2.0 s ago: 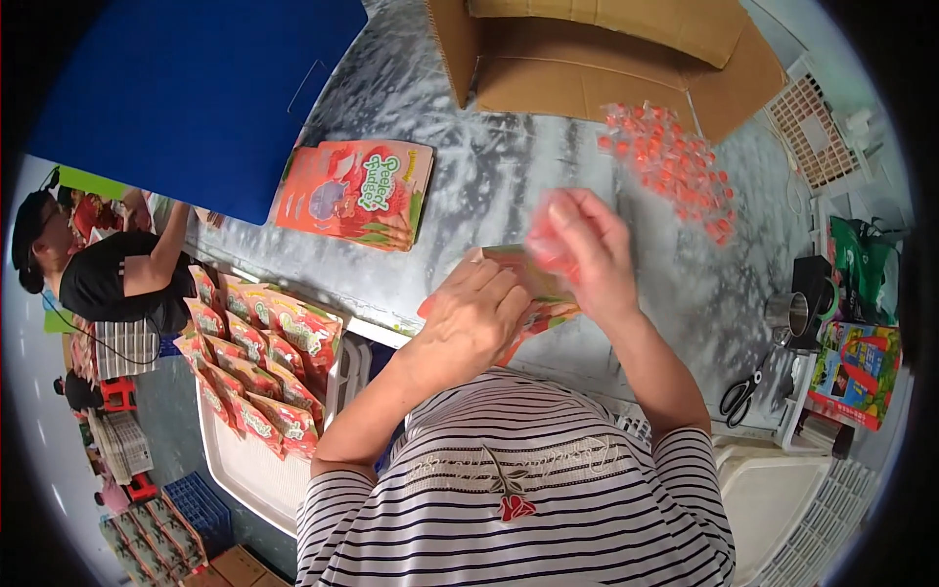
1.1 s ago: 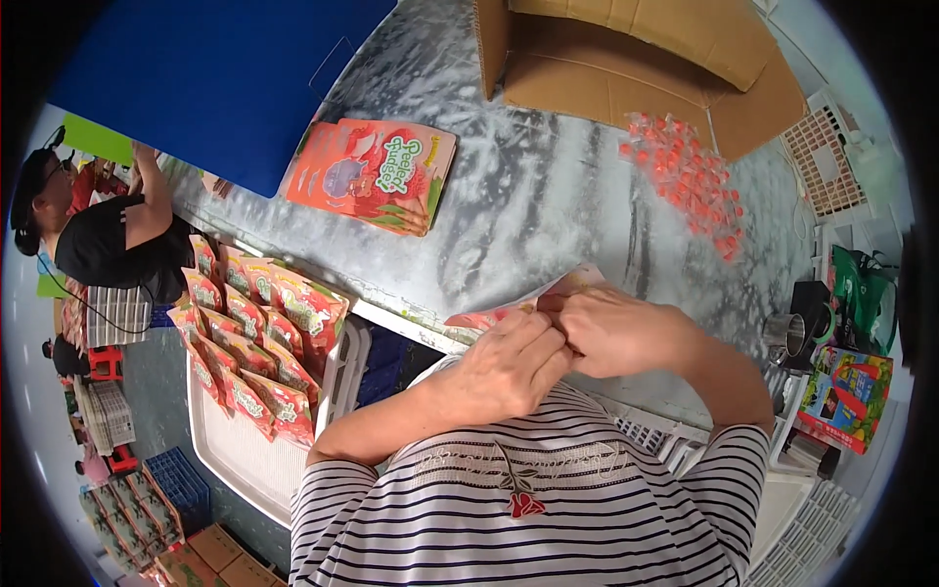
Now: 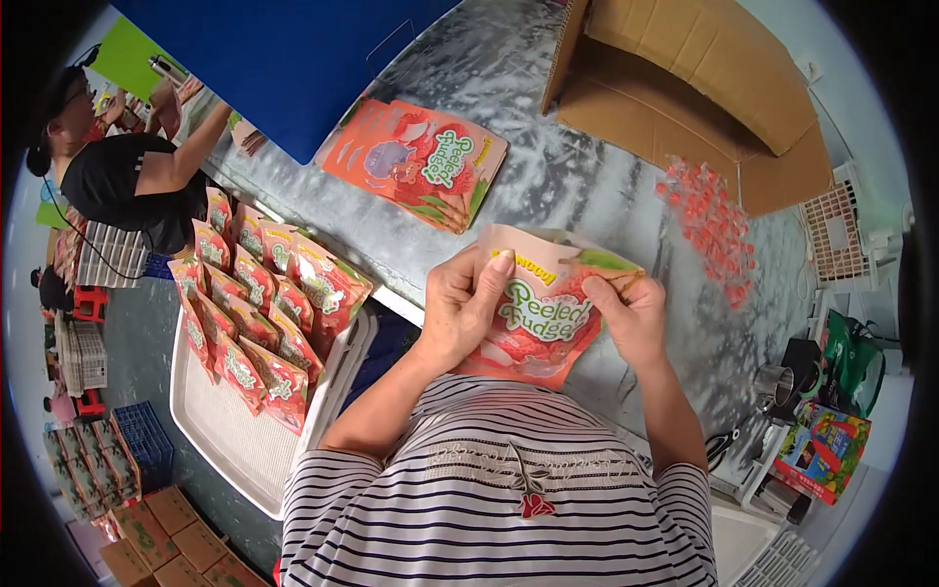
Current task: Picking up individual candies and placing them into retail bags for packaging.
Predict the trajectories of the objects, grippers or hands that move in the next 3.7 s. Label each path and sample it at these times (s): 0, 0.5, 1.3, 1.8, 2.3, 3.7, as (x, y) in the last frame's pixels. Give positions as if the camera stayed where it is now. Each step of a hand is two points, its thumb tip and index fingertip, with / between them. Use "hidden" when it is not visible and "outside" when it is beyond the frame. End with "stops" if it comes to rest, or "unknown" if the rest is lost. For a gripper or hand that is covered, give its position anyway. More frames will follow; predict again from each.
red Peeled Fudge pouch: (543, 310) (505, 325) (237, 370) (224, 347) (234, 354) (234, 354)
red Peeled Fudge pouch: (427, 161) (427, 161) (427, 161) (427, 161) (447, 150) (538, 344)
left hand: (506, 257)/(513, 278) (486, 296)/(490, 286) (195, 362)/(183, 352) (228, 371)/(221, 366) (217, 340)/(198, 336) (527, 369)/(548, 354)
right hand: (585, 282)/(575, 266) (542, 286)/(530, 271) (268, 352)/(263, 342) (399, 250)/(407, 253) (488, 175)/(494, 184) (552, 346)/(546, 347)

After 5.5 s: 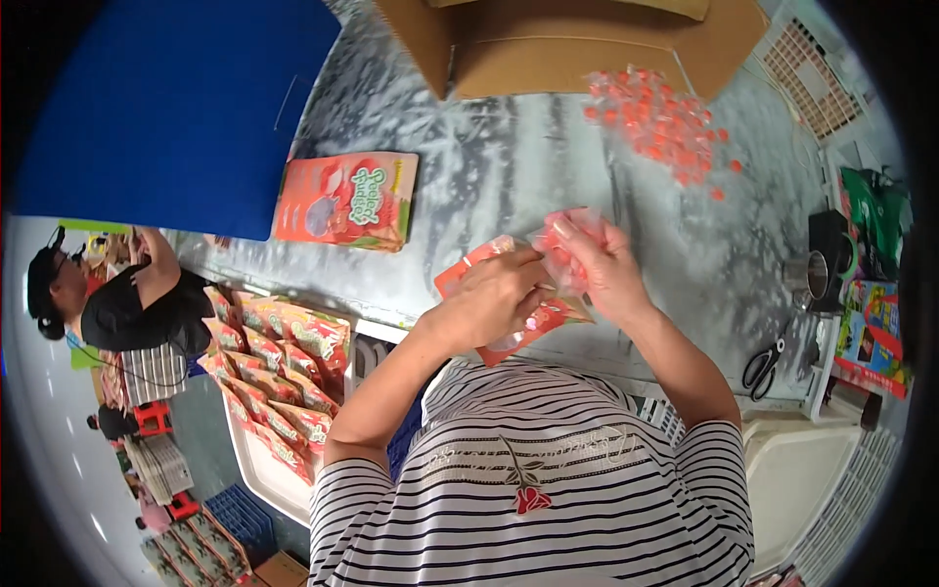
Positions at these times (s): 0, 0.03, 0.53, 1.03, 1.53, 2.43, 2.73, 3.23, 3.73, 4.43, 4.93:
red Peeled Fudge pouch: (514, 301) (509, 301) (492, 307) (485, 281) (528, 289) (473, 272) (448, 273) (412, 289) (401, 287) (405, 287) (419, 285)
handful of wrapped red candies: (566, 247) (562, 244) (545, 262) hidden hidden hidden hidden hidden hidden hidden hidden
small bunch of wrapped red candies: hidden hidden hidden hidden hidden (650, 154) (582, 250) (552, 278) (552, 278) (561, 296) (552, 303)
small bunch of wrapped red candies: hidden hidden hidden hidden hidden hidden (594, 175) (557, 189) stops
left hand: (535, 298)/(537, 285) (537, 297)/(540, 283) (527, 298)/(529, 292) (534, 309)/(540, 285) (526, 285)/(526, 271) (451, 276)/(444, 280) (418, 274)/(413, 273) (368, 291)/(364, 288) (366, 289)/(358, 287) (373, 295)/(363, 294) (397, 291)/(388, 292)
right hand: (569, 226)/(557, 223) (553, 226)/(542, 222) (540, 249)/(537, 230) (550, 293)/(561, 282) (570, 220)/(555, 200) (648, 185)/(665, 152) (676, 217)/(675, 212) (622, 216)/(634, 183) (600, 286)/(603, 257) (547, 328)/(544, 283) (541, 328)/(537, 293)

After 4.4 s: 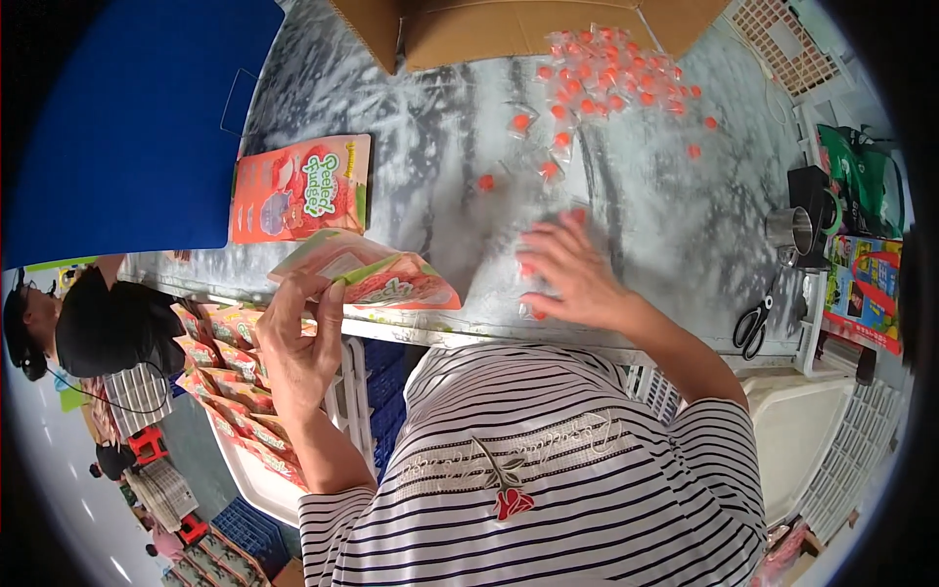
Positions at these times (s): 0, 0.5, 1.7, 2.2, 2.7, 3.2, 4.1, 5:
red Peeled Fudge pouch: (371, 274) (386, 271) (483, 261) (356, 266) (371, 279) (369, 267) (470, 258) (464, 241)
small bunch of wrapped red candies: (540, 267) (531, 275) (489, 235) hidden hidden hidden hidden hidden
small bunch of wrapped red candies: (531, 154) (531, 154) (531, 154) (531, 154) (531, 154) (509, 171) (586, 177) (445, 238)
left hand: (337, 288)/(326, 288) (362, 281)/(352, 283) (484, 282)/(483, 269) (335, 290)/(329, 293) (344, 295)/(338, 298) (345, 286)/(339, 286) (457, 275)/(446, 270) (475, 276)/(466, 264)
right hand: (528, 303)/(521, 255) (522, 302)/(514, 266) (498, 247)/(477, 212) (572, 122)/(561, 105) (537, 103)/(531, 91) (507, 216)/(497, 144) (569, 161)/(573, 159) (525, 201)/(508, 160)

